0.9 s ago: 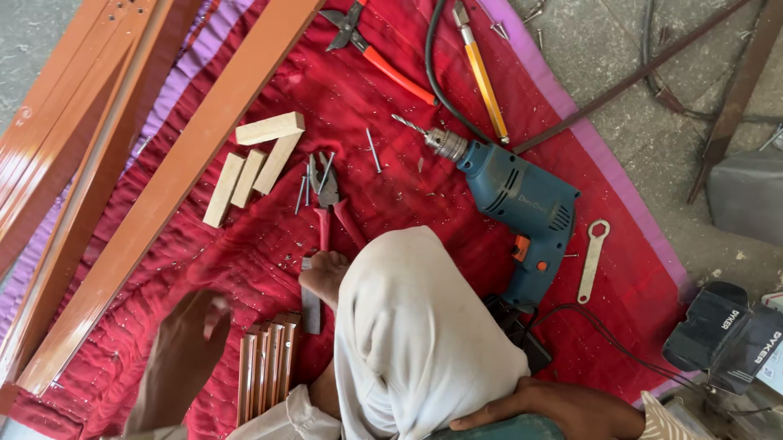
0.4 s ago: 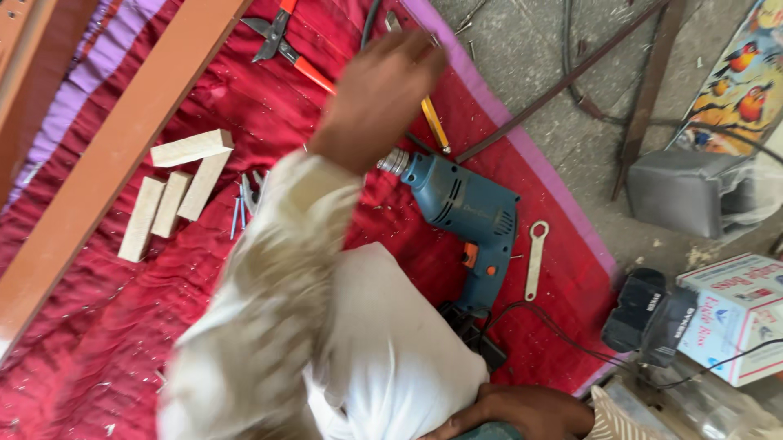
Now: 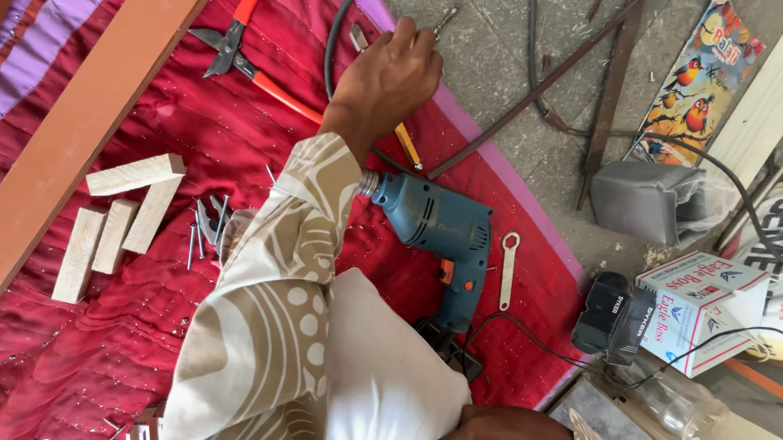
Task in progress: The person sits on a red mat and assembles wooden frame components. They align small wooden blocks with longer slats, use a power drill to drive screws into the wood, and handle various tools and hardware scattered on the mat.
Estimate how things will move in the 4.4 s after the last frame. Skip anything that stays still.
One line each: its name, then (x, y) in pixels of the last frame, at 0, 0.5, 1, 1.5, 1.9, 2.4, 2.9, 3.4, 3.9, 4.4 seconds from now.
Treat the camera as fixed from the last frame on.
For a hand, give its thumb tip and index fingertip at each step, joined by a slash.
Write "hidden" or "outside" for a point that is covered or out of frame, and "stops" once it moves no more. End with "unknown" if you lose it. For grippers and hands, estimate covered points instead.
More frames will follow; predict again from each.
teal-green power drill: outside outside outside outside (475, 438) outside outside outside outside outside
left hand: (414, 72)/(412, 68) (414, 74)/(403, 63) (297, 187)/(307, 167) (113, 418)/(90, 399) outside outside outside outside outside/(189, 428) outside/(172, 423)
right hand: outside outside outside/(422, 421) outside/(444, 418) outside/(463, 389) outside/(464, 396) outside/(459, 416) outside/(463, 416) outside outside

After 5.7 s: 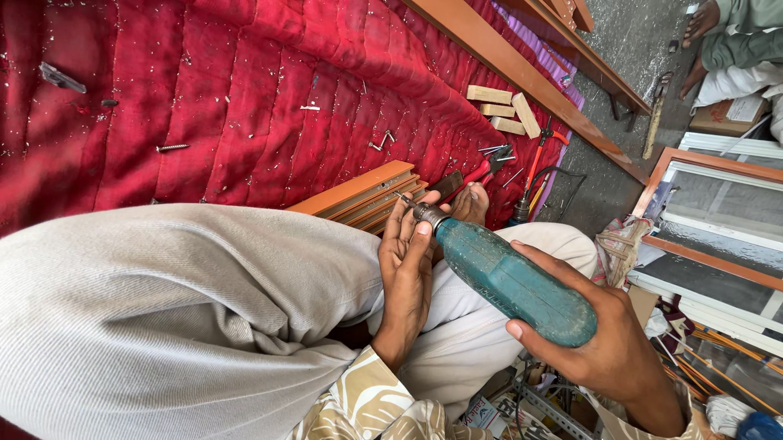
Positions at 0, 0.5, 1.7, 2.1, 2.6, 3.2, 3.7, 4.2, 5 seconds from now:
teal-green power drill: (511, 279) (511, 277) (504, 261) (502, 255) (502, 245) (506, 237) (507, 241) (535, 296) (490, 325)
small metal screw: (374, 147) (374, 147) (374, 147) (374, 147) (374, 147) (374, 147) hidden hidden (477, 226)
left hand: (426, 225)/(409, 192) (424, 222)/(407, 192) (419, 222)/(464, 207) (419, 215)/(468, 193) (421, 215)/(467, 197) (427, 213)/(466, 203) (471, 157)/(443, 159) (380, 131)/(370, 121) (460, 211)/(456, 204)
right hand: (513, 326)/(520, 250) (513, 323)/(519, 247) (514, 307)/(500, 221) (509, 303)/(496, 219) (505, 290)/(497, 208) (508, 276)/(503, 203) (504, 275)/(497, 209) (534, 335)/(555, 277) (484, 353)/(505, 332)

